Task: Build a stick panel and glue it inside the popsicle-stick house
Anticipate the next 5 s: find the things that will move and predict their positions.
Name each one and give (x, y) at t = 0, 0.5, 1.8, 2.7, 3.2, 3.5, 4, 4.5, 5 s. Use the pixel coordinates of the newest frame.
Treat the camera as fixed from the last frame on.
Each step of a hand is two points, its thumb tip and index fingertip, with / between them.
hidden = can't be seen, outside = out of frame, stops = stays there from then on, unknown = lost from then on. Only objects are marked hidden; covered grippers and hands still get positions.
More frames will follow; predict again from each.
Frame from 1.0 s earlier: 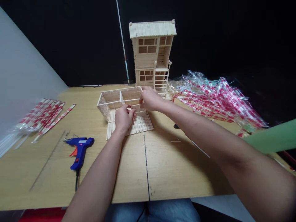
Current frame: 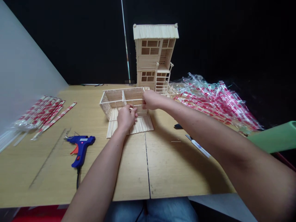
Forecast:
short thin wooden stick: (138, 106) (138, 106) (136, 106) (136, 107) (136, 106) (131, 107) stops
right hand: (144, 108)/(145, 104) (144, 108)/(145, 106) (145, 108)/(144, 106) (145, 109)/(145, 105) (142, 102)/(140, 98) (136, 108)/(138, 109) stops

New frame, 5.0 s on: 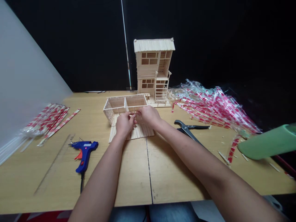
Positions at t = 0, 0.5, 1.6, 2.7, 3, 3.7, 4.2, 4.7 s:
short thin wooden stick: (133, 114) (134, 114) (138, 112) stops
right hand: (137, 112)/(139, 116) (137, 112)/(138, 116) (148, 106)/(149, 104) (147, 112)/(148, 113) (147, 112)/(148, 113) (144, 113)/(146, 114) (145, 113)/(146, 114) (148, 116)/(143, 109)

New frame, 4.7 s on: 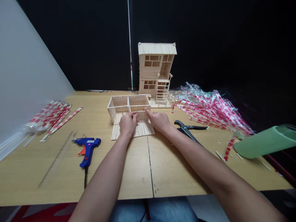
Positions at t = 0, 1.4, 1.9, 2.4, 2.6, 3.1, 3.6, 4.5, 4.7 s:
blue hot glue gun: (89, 147) (89, 147) (89, 147) (89, 147) (88, 152) (138, 137) (156, 130) stops
left hand: (137, 114)/(138, 114) (136, 116)/(136, 117) (135, 117)/(135, 118) (117, 135)/(112, 141) (91, 155)/(86, 160) (136, 151)/(137, 156) (130, 156)/(129, 161) (131, 154)/(129, 159) (131, 154)/(129, 160)
right hand: (150, 116)/(145, 108) (149, 116)/(145, 110) (147, 119)/(143, 110) (150, 119)/(146, 117) (146, 121)/(142, 120) (131, 134)/(129, 135) (149, 123)/(149, 130) (152, 121)/(151, 128) (152, 120)/(151, 127)

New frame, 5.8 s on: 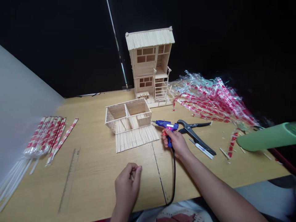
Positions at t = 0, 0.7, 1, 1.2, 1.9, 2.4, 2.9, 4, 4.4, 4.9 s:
blue hot glue gun: (168, 128) (157, 131) (158, 130) (163, 128) (160, 127) (162, 129) (169, 131) (169, 128) stops
right hand: (164, 128)/(162, 132) (153, 132)/(153, 137) (153, 131)/(154, 136) (157, 130)/(159, 135) (157, 129)/(156, 134) (158, 132)/(158, 137) (170, 135)/(166, 138) (165, 131)/(163, 134) (163, 133)/(163, 133) (163, 133)/(163, 135)

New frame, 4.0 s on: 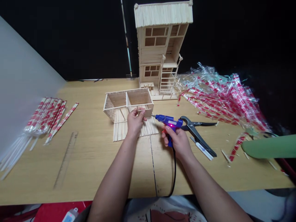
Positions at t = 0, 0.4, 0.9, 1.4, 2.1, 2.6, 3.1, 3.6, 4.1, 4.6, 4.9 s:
blue hot glue gun: (170, 123) (168, 123) (168, 122) (166, 123) (165, 123) stops
right hand: (165, 126)/(162, 128) (163, 127)/(162, 128) (163, 127)/(162, 129) (161, 127)/(162, 130) stops

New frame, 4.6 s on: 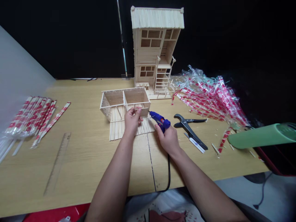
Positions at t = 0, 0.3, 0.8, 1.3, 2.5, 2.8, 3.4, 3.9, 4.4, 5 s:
blue hot glue gun: (160, 121) (160, 121) (160, 121) (159, 121) (147, 120) stops
short thin wooden stick: (142, 109) (142, 108) (142, 109) (138, 110) (136, 119) (136, 120) (131, 117) (127, 114) (124, 114) (124, 114)
left hand: (142, 108)/(141, 109) (142, 108)/(141, 109) (142, 108)/(141, 109) (141, 112)/(139, 110) (137, 120)/(137, 112) (135, 119)/(136, 114) (131, 116)/(134, 117) (127, 114)/(130, 114) (125, 113)/(127, 114) (125, 112)/(127, 114)
right hand: (156, 125)/(157, 123) (156, 125)/(156, 124) (156, 125)/(157, 122) (155, 126)/(154, 126) (143, 125)/(146, 126) stops

